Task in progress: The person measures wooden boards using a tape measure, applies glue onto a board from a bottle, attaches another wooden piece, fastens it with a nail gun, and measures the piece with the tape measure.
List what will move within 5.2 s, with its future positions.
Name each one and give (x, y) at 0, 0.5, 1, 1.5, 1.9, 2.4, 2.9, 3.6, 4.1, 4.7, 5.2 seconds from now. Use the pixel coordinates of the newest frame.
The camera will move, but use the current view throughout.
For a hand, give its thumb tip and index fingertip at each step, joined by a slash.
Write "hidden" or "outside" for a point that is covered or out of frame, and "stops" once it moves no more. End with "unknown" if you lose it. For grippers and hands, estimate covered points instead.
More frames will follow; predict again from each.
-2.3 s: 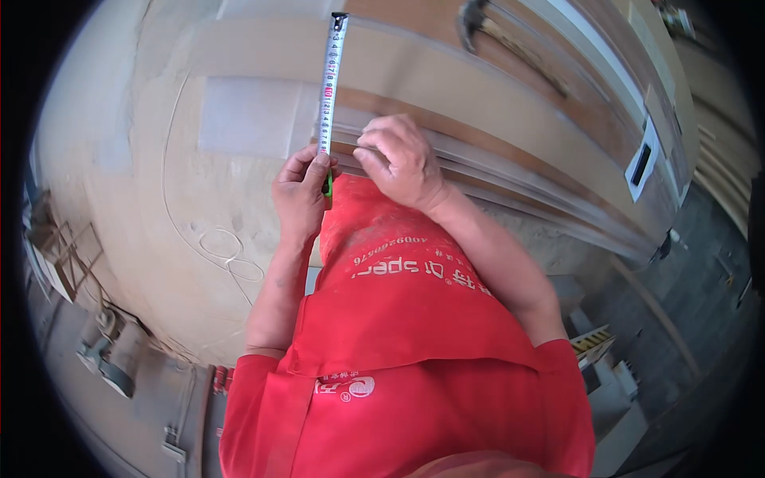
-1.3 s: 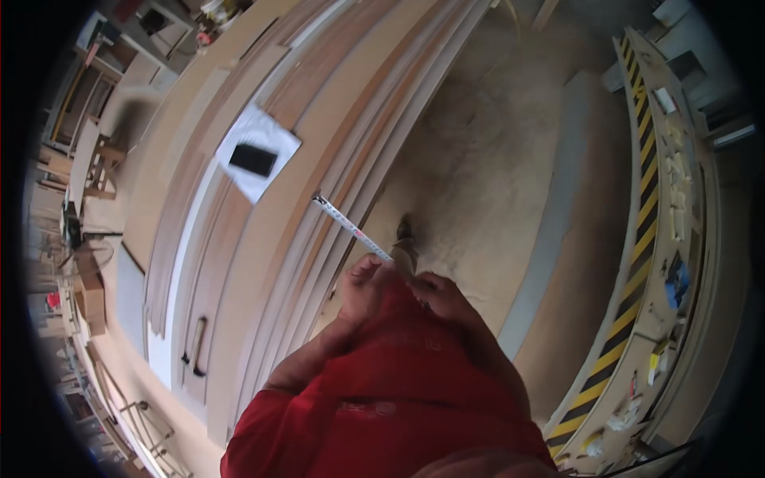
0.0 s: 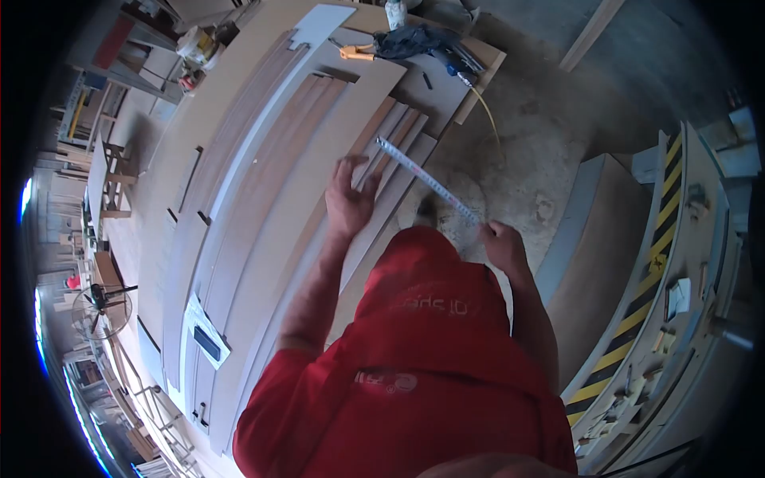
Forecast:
green tape measure: (460, 208) (440, 128) stops
left hand: (377, 175)/(366, 160) (381, 97)/(382, 80) (384, 97)/(385, 86) stops
right hand: (480, 225)/(487, 235) (457, 137)/(469, 152) (455, 134)/(468, 149) stops

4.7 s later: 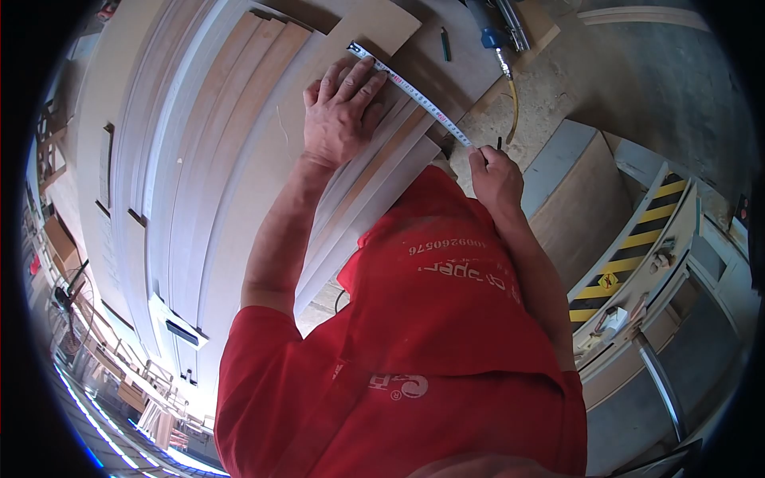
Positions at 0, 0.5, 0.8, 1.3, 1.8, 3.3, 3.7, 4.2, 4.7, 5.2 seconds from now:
green tape measure: (449, 125) (450, 126) (451, 125) (450, 125) (452, 125) (451, 126) (452, 126) (452, 126) (452, 126) (466, 109)

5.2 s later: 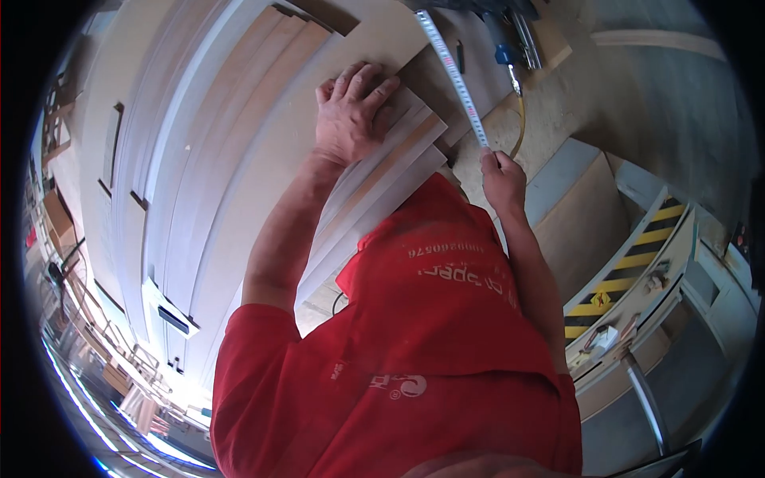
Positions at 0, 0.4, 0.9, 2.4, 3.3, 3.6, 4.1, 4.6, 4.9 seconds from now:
green tape measure: (475, 122) (497, 153) (463, 97) (466, 115) stops
left hand: (385, 110)/(396, 80) (388, 112)/(392, 83) (400, 115)/(392, 83) (228, 303)/(226, 320) (245, 287)/(216, 294) (254, 293)/(207, 283) stops
right hand: (484, 150)/(485, 166) (475, 143)/(491, 146) (450, 105)/(455, 87) (393, 97)/(383, 84) stops

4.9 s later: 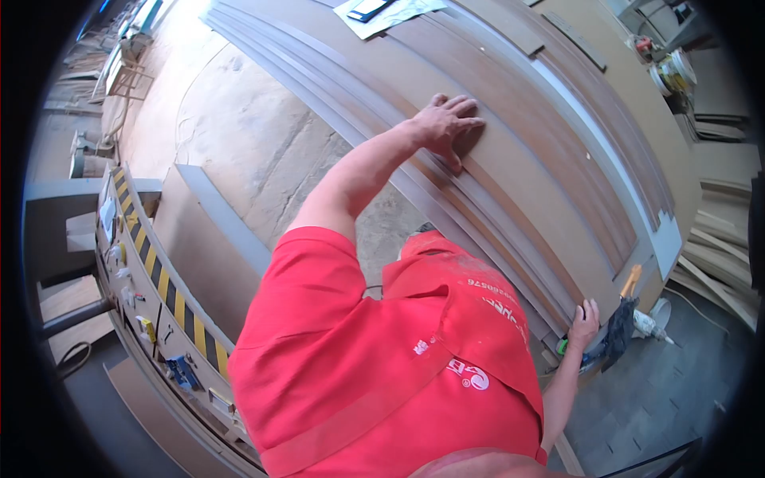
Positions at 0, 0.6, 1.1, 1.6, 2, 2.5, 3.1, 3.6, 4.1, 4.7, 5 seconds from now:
long narrow wooden strip: hidden (452, 159) (424, 128) (408, 118) (400, 128) (408, 141) (429, 122) (468, 155) (436, 130) stops
white glue bottle: (647, 324) (647, 324) (647, 324) (647, 324) (647, 324) (647, 324) (647, 324) (647, 324) (647, 324) (661, 326) (670, 341)
left hand: (455, 166)/(483, 122) (452, 165)/(461, 148) (451, 167)/(453, 150) (447, 165)/(445, 157) (440, 184)/(437, 166) (449, 206)/(444, 181) (472, 178)/(470, 159) (475, 149)/(479, 133) (462, 220)/(468, 201) (369, 287)/(361, 281) (351, 285)/(348, 282)
right hand: (580, 308)/(586, 301) (580, 305)/(588, 306) (589, 311)/(594, 309) (588, 323)/(597, 316) (583, 323)/(585, 327) (583, 325)/(577, 328) (609, 318)/(603, 319) (604, 322)/(604, 322) (645, 337)/(641, 343) (668, 317)/(668, 325) (683, 358)/(684, 327)

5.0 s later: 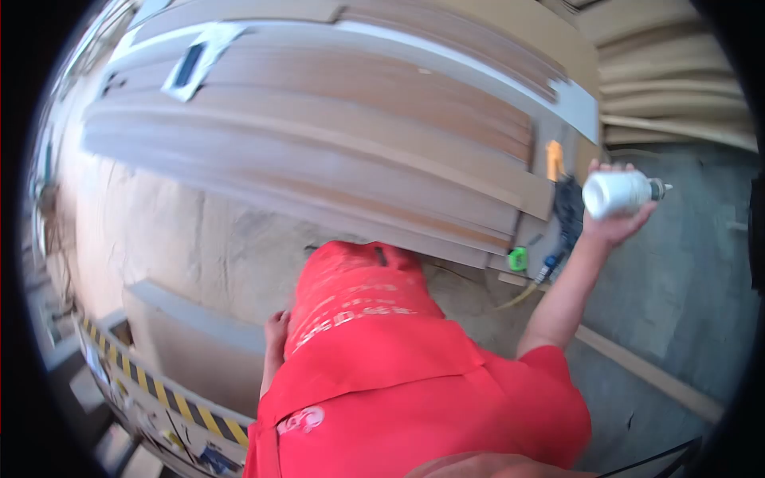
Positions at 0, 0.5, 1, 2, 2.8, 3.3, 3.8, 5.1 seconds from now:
white glue bottle: (620, 194) (188, 273) (113, 244) (64, 193) (54, 141) (65, 127) (73, 125) (74, 122)
left hand: (287, 311)/(286, 310) (230, 296)/(233, 295) (212, 314)/(217, 316) (122, 262)/(126, 265) (83, 168)/(86, 168) (78, 125)/(85, 121) (79, 118)/(89, 115) (78, 117)/(88, 114)
right hand: (650, 202)/(629, 170) (186, 250)/(187, 264) (107, 238)/(117, 246) (63, 183)/(67, 196) (53, 137)/(60, 143) (65, 120)/(71, 128) (76, 114)/(78, 128) (79, 110)/(76, 127)

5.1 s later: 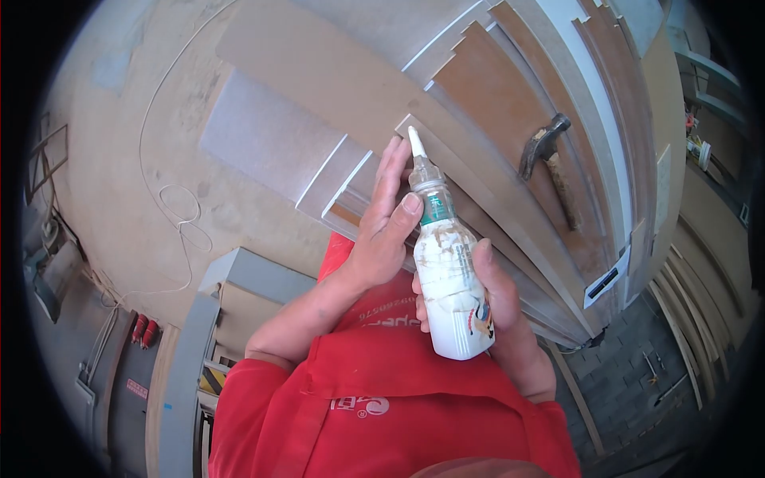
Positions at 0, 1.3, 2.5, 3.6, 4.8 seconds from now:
white glue bottle: (447, 269) (451, 263) (466, 284) (467, 287) (471, 294)
left hand: (413, 196)/(406, 144) (419, 187)/(409, 142) (442, 219)/(434, 181) (449, 225)/(444, 186) (452, 226)/(451, 187)
right hand: (494, 233)/(422, 260) (492, 222)/(423, 247) (494, 249)/(447, 262) (498, 253)/(451, 271) (501, 258)/(454, 276)

